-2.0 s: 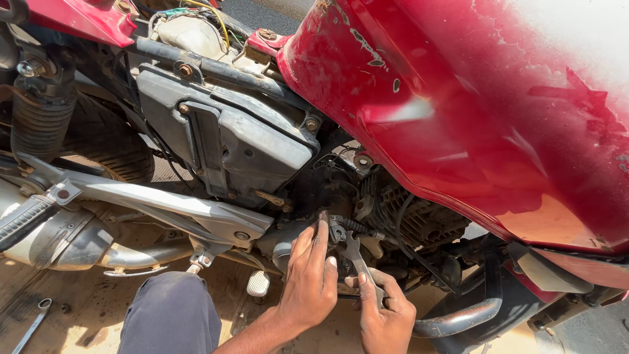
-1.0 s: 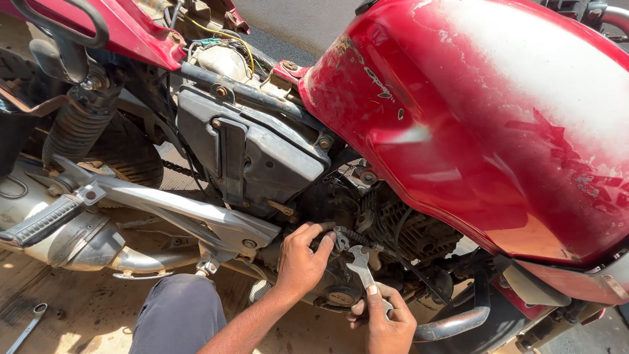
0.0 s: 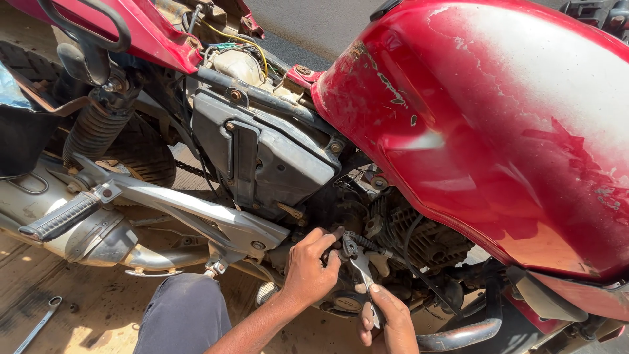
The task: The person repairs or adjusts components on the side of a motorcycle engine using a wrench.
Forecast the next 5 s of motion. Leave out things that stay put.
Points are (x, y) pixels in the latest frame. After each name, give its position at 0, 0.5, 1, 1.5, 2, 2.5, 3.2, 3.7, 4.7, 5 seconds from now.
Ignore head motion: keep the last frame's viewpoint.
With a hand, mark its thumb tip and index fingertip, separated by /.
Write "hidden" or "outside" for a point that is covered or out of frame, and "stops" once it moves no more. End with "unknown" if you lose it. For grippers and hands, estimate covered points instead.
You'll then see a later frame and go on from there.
flat silver multi-size wrench: (370, 286) (367, 277) (366, 277) (365, 280) (364, 275) (371, 286) (380, 288) (373, 279) (359, 291) (380, 281)
left hand: (333, 253)/(336, 237) (325, 252)/(335, 236) (332, 250)/(337, 241) (337, 255)/(337, 241) (338, 257)/(339, 242) (339, 259)/(342, 240) (334, 260)/(340, 238) (331, 259)/(340, 241) (342, 250)/(339, 246) (353, 274)/(338, 288)
right hand: (376, 286)/(357, 289) (362, 271)/(351, 277) (363, 272)/(354, 281) (365, 272)/(350, 286) (365, 268)/(350, 286) (373, 277)/(361, 295) (383, 277)/(372, 279) (375, 272)/(360, 278) (372, 273)/(355, 274) (393, 278)/(382, 269)

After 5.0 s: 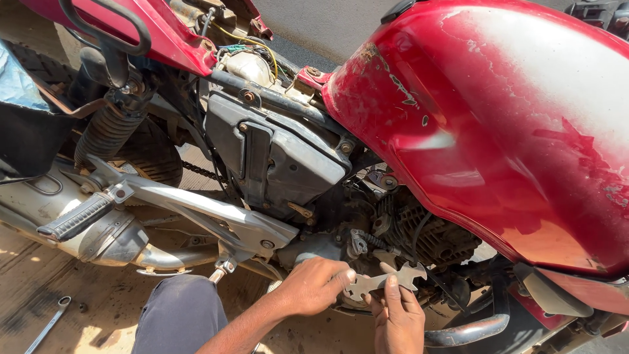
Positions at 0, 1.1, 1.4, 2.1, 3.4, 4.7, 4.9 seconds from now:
flat silver multi-size wrench: (381, 281) (379, 287) (374, 280) (373, 277) (348, 284) (353, 285) (337, 290)
left hand: (354, 274)/(339, 288) (337, 260)/(344, 230) (337, 266)/(339, 245) (332, 262)/(340, 249) (349, 273)/(326, 281) (336, 289)/(316, 288) (338, 285)/(321, 285)
right hand: (393, 278)/(382, 268) (374, 281)/(368, 276) (368, 266)/(363, 268) (371, 266)/(359, 272) (376, 265)/(354, 266) (387, 259)/(381, 263) (347, 288)/(356, 275)

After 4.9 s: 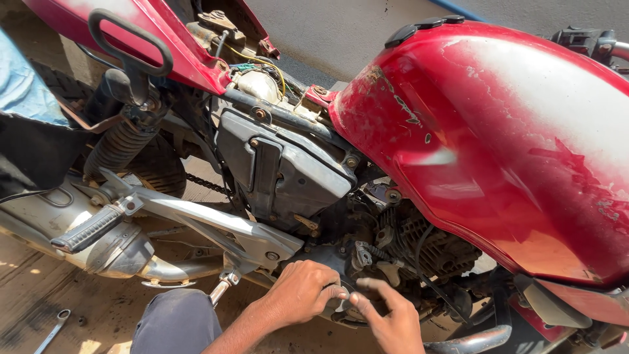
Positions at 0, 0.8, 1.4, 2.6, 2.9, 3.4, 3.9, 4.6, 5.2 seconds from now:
flat silver multi-size wrench: (344, 298) (368, 296) (389, 290) (371, 287) (369, 286) (367, 278) (365, 277) (372, 283) (373, 281)
left hand: (345, 293)/(328, 293) (340, 272)/(335, 275) (354, 260)/(344, 271) (344, 276)/(348, 253) (345, 277)/(349, 253) (345, 277)/(348, 255) (355, 271)/(343, 273) (343, 266)/(327, 268) (342, 268)/(327, 273)
right hand: (354, 296)/(361, 283) (375, 281)/(364, 300) (401, 278)/(392, 285) (373, 273)/(357, 281) (374, 272)/(356, 285) (368, 271)/(357, 287) (368, 278)/(356, 303) (375, 275)/(366, 292) (376, 282)/(369, 294)

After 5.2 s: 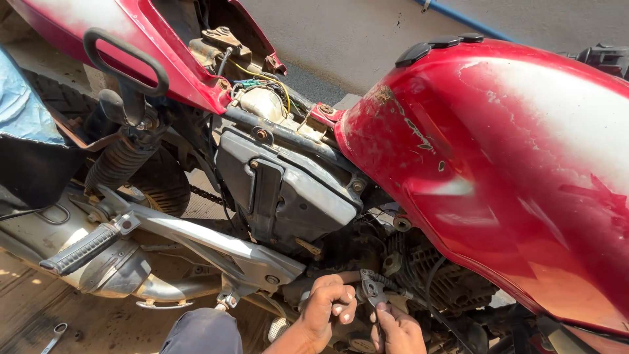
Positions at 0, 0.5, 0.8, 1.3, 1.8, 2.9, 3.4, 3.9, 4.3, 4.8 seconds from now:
flat silver multi-size wrench: (377, 303) (380, 305) (381, 303) (378, 306) (406, 309) (404, 300) (398, 316) (387, 309) (393, 320) (416, 300)
left hand: (346, 292)/(330, 296) (347, 295)/(339, 297) (352, 289)/(345, 288) (355, 285)/(334, 295) (358, 275)/(364, 274) (373, 269)/(371, 267) (383, 279)/(373, 277) (375, 283)/(369, 279) (392, 328)/(383, 320) (386, 345)/(386, 317)
right hand: (381, 304)/(373, 317) (383, 308)/(375, 320) (385, 304)/(375, 317) (378, 306)/(370, 315) (403, 315)/(407, 305) (397, 306)/(412, 300) (388, 316)/(389, 321) (390, 327)/(395, 325) (406, 314)/(397, 309) (411, 305)/(414, 299)

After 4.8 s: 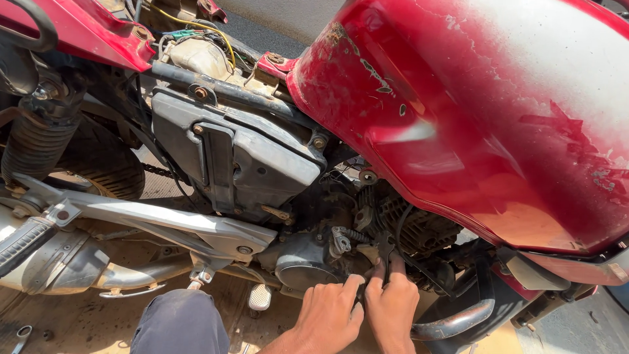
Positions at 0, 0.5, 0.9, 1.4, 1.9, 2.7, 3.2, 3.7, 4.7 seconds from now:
flat silver multi-size wrench: (384, 261) (377, 259) (390, 262) (392, 279) (433, 304) (434, 296) (426, 293) (415, 288) (376, 298)
left hand: (357, 308)/(356, 281) (349, 287)/(363, 253) (354, 285)/(366, 251) (361, 270)/(355, 275) (360, 244)/(367, 236) (386, 232)/(380, 234) (353, 224)/(359, 205) (364, 243)/(364, 234) (372, 245)/(365, 239)
right hand: (380, 266)/(383, 260) (369, 263)/(375, 273) (382, 271)/(382, 270) (388, 279)/(382, 282) (428, 298)/(423, 288) (425, 291)/(417, 282) (419, 292)/(410, 282) (410, 289)/(400, 283) (380, 281)/(369, 289)

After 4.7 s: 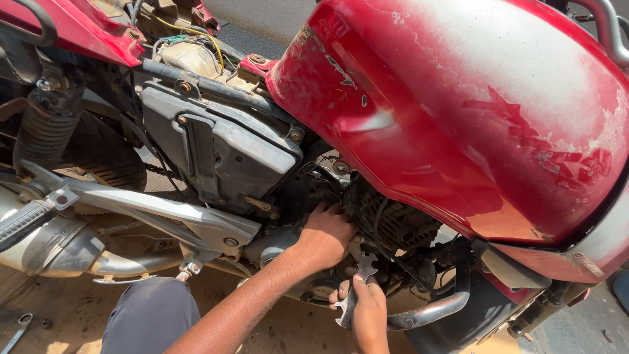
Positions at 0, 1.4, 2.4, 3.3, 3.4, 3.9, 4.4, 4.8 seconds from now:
flat silver multi-size wrench: (356, 291) (360, 257) (377, 251) (381, 244) (383, 251) (381, 265) (368, 268) (369, 271)
left hand: (352, 240)/(346, 234) (345, 242)/(356, 228) (359, 234)/(356, 231) (344, 253)/(352, 235) (342, 253)/(351, 236) (355, 256)/(353, 238) (350, 248)/(353, 242) (346, 251)/(356, 243)
right hand: (360, 275)/(349, 283) (354, 259)/(363, 257) (377, 248)/(383, 246) (379, 239)/(393, 236) (380, 244)/(396, 238) (379, 261)/(389, 263) (366, 269)/(375, 258) (362, 281)/(369, 273)

